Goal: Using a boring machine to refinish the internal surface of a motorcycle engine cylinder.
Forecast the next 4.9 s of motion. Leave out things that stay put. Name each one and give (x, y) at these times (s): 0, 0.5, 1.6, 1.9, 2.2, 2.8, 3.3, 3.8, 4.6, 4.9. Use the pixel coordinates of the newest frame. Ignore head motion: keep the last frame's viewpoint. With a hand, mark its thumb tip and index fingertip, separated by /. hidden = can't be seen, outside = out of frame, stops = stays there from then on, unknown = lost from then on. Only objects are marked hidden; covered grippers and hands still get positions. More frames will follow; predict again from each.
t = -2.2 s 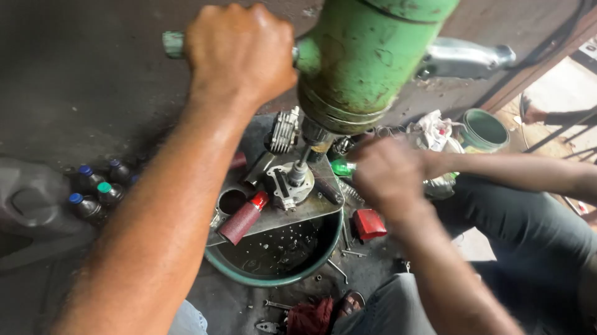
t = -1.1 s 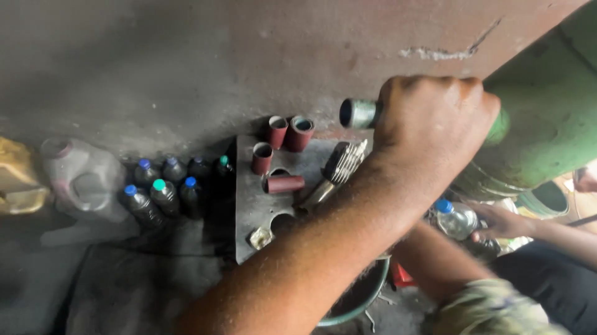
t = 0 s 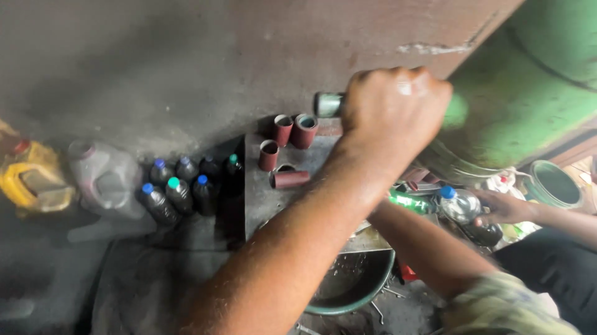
green two-handled power drill: (513, 98) (467, 105) (443, 109) (442, 107) (439, 108) (423, 120) (432, 103) (422, 113) (421, 102) (425, 110)
metal cylinder honing head: (381, 220) (381, 220) (384, 223) (381, 219) (381, 220) (370, 217) (373, 217) (369, 216) stops
left hand: (417, 97)/(413, 108) (358, 89)/(363, 81) (346, 107)/(343, 86) (354, 108)/(346, 88) (346, 104)/(338, 92) (338, 120)/(330, 111) (338, 95)/(333, 78) (337, 125)/(322, 116) (331, 105)/(323, 102) (333, 102)/(329, 88)
right hand: (331, 197)/(323, 181) (504, 170)/(568, 146) (497, 159)/(546, 95) (532, 121)/(540, 110) (516, 128)/(532, 98) (492, 131)/(506, 115) (515, 120)/(528, 91) (500, 128)/(509, 113) (514, 123)/(519, 108) (508, 120)/(517, 100)

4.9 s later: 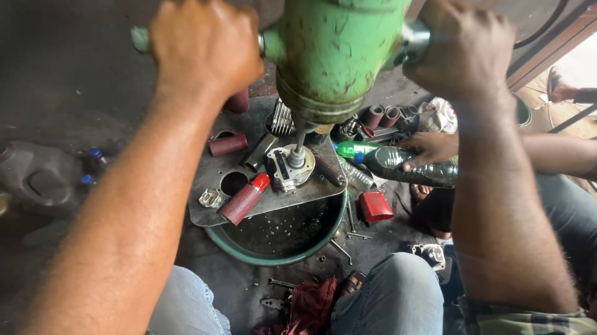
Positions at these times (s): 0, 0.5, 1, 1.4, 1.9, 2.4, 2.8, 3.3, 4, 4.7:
green two-handled power drill: (336, 45) (337, 29) (335, 62) (338, 36) (345, 36) (341, 64) (338, 20) (336, 61) (331, 63) (339, 58)
left hand: (241, 51)/(233, 36) (247, 54)/(239, 50) (255, 80)/(242, 68) (240, 50)/(236, 44) (248, 52)/(241, 48) (264, 72)/(241, 70) (245, 27)/(237, 4) (265, 87)/(243, 71) (247, 75)/(237, 62) (247, 72)/(229, 71)
right hand: (421, 43)/(424, 20) (429, 41)/(431, 6) (404, 68)/(412, 49) (429, 39)/(432, 8) (430, 51)/(448, 35) (414, 69)/(423, 56) (441, 29)/(453, 9) (409, 76)/(418, 52) (407, 68)/(414, 57) (420, 64)/(433, 47)

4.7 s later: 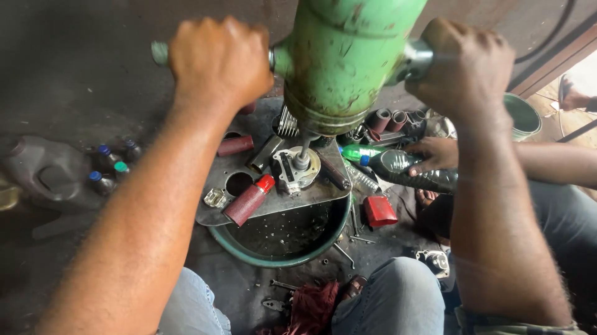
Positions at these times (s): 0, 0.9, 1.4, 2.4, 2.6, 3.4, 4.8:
green two-handled power drill: (343, 58) (335, 63) (333, 30) (348, 47) (346, 56) (359, 44) (362, 24)
metal cylinder honing head: (301, 161) (297, 162) (289, 155) (298, 156) (298, 156) (297, 160) hidden
left hand: (253, 70)/(236, 69) (255, 73)/(245, 66) (242, 32)/(241, 15) (250, 49)/(234, 49) (257, 66)/(249, 58) (259, 50)/(257, 47) (287, 40)/(278, 61)
right hand: (423, 65)/(436, 49) (413, 67)/(418, 54) (435, 40)/(440, 17) (401, 65)/(431, 26) (399, 77)/(429, 43) (410, 77)/(446, 26) (294, 160)/(274, 151)

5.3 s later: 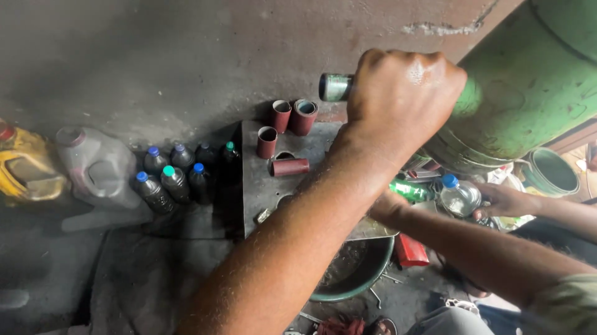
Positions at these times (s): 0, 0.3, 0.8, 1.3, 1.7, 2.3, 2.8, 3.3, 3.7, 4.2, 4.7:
green two-handled power drill: (522, 88) (531, 88) (493, 89) (468, 82) (488, 97) (467, 86) (453, 96) (434, 105) (433, 103) (458, 80) (452, 92)
metal cylinder honing head: hidden hidden (393, 202) (394, 204) (395, 213) (393, 200) (387, 198) (379, 193) (376, 193) (390, 191) (391, 194)
left hand: (428, 77)/(411, 102) (427, 83)/(422, 97) (384, 81)/(382, 77) (376, 53)/(391, 51) (388, 73)/(385, 67) (373, 74)/(375, 59) (359, 88)/(356, 72) (349, 93)/(351, 90) (343, 94)/(335, 98) (386, 68)/(372, 79) (373, 81)/(365, 74)
right hand: (362, 206)/(348, 191) (342, 182)/(334, 167) (560, 134)/outside (510, 167)/(579, 134) (525, 142)/(575, 104) (563, 98)/(571, 83) (545, 110)/(551, 101) (508, 115)/(523, 102) (510, 114)/(518, 99) (549, 100)/(569, 78) (552, 102)/(564, 83)

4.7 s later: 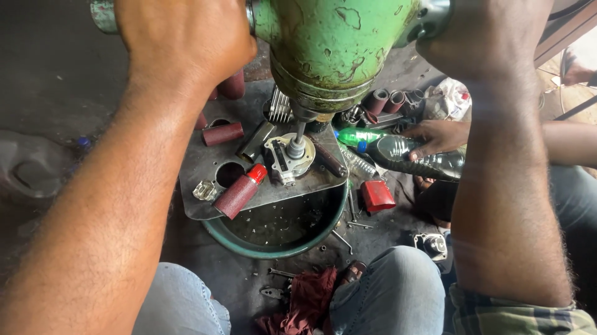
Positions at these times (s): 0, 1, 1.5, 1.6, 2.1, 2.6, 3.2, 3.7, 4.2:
green two-handled power drill: (334, 28) (337, 26) (338, 24) (338, 26) (333, 49) (343, 10) (333, 44) (339, 28) (337, 24)
left hand: (235, 28)/(225, 22) (241, 33)/(231, 48) (232, 28)/(225, 37) (236, 33)/(228, 32) (230, 54)/(232, 51) (236, 17)/(227, 23) (232, 45)/(224, 28) (233, 31)/(218, 21) (231, 24)/(222, 25)
right hand: (451, 23)/outside (440, 25)/outside (462, 29)/outside (460, 32)/outside (418, 41)/(419, 27) unknown

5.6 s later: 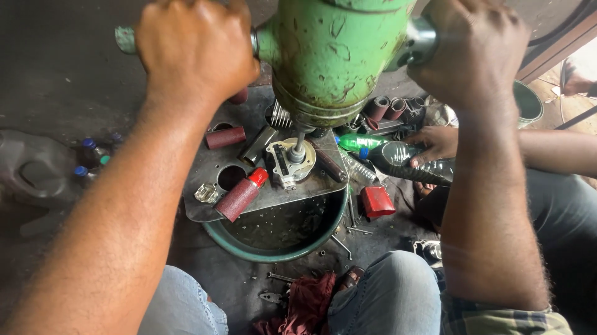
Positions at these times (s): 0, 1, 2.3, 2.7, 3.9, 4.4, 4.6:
green two-handled power drill: (334, 45) (335, 21) (355, 30) (353, 29) (336, 27) (352, 28) (363, 7)
metal cylinder honing head: (296, 154) (296, 150) (299, 145) (300, 146) (301, 148) (305, 145) (305, 145)
left hand: (233, 46)/(219, 48) (247, 16)/(229, 3) (252, 30)/(244, 19) (244, 27)/(249, 18) unknown
right hand: (435, 44)/(433, 21) (448, 32)/outside (429, 56)/(447, 11) (417, 52)/(444, 1) (409, 88)/(457, 13) (417, 98)/(468, 23) (349, 127)/(362, 94)

